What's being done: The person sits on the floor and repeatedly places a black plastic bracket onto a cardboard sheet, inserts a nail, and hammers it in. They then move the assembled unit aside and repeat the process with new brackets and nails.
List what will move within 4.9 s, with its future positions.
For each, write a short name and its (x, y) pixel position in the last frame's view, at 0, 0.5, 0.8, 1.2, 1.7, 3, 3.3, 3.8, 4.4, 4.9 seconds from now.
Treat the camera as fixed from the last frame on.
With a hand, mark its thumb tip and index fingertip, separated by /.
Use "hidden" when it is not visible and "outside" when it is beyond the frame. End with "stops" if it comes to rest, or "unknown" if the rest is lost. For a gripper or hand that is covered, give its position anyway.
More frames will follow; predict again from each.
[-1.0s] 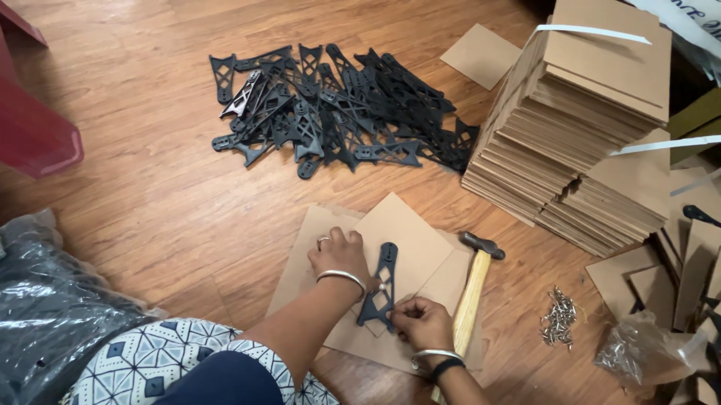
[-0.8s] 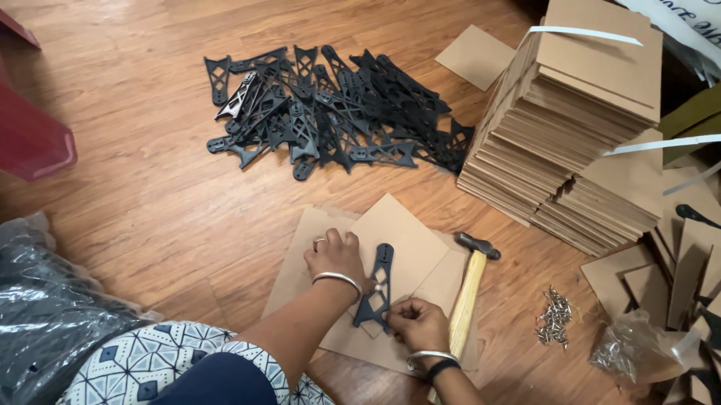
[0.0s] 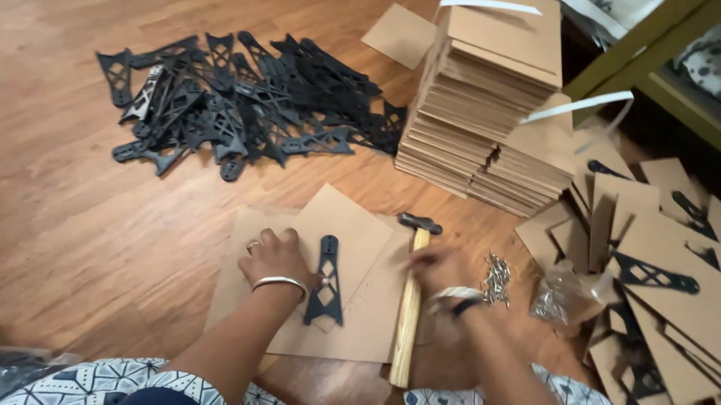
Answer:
small silver nail: hidden hidden (397, 254) (339, 231) (331, 236) stops
left hand: (324, 284)/(288, 237) (320, 281)/(284, 233) (315, 278)/(281, 230) (314, 280)/(282, 233) (310, 277)/(281, 232) (303, 269)/(280, 228) (302, 267)/(278, 228) (314, 278)/(281, 230) (309, 274)/(281, 229) (304, 270)/(279, 229)
right hand: (415, 263)/(409, 261) (476, 278)/(491, 278) (401, 251)/(405, 242) (342, 233)/(346, 224) (334, 236)/(348, 222) (330, 236)/(334, 233) (333, 258)/(338, 252) (329, 261)/(336, 257) (328, 235)/(334, 234) (326, 232)/(332, 233)

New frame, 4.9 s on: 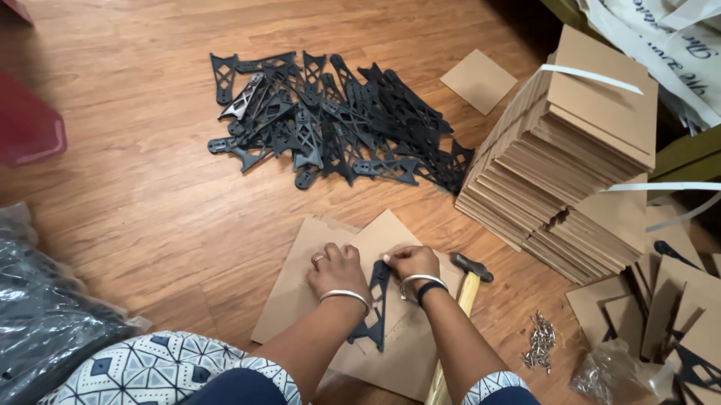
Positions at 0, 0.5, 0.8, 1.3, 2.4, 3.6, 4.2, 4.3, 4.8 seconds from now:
wooden-handled hammer: (456, 327) (456, 327) (472, 327) (455, 288) (421, 313) (421, 313) (421, 313) (421, 313) (435, 309)
left hand: (363, 292)/(344, 247) (363, 290)/(346, 243) (373, 298)/(349, 246) (366, 286)/(351, 243) (375, 300)/(351, 247) (356, 277)/(345, 246) (355, 273)/(346, 245) (359, 275)/(349, 245) (366, 289)/(347, 245)
right hand: (384, 257)/(389, 259) (415, 260)/(428, 263) (450, 334)/(458, 340) (446, 336)/(460, 315) (441, 327)/(446, 333) (385, 269)/(386, 272) (384, 267)/(391, 270) (387, 270)/(394, 271) (428, 353)/(436, 339)

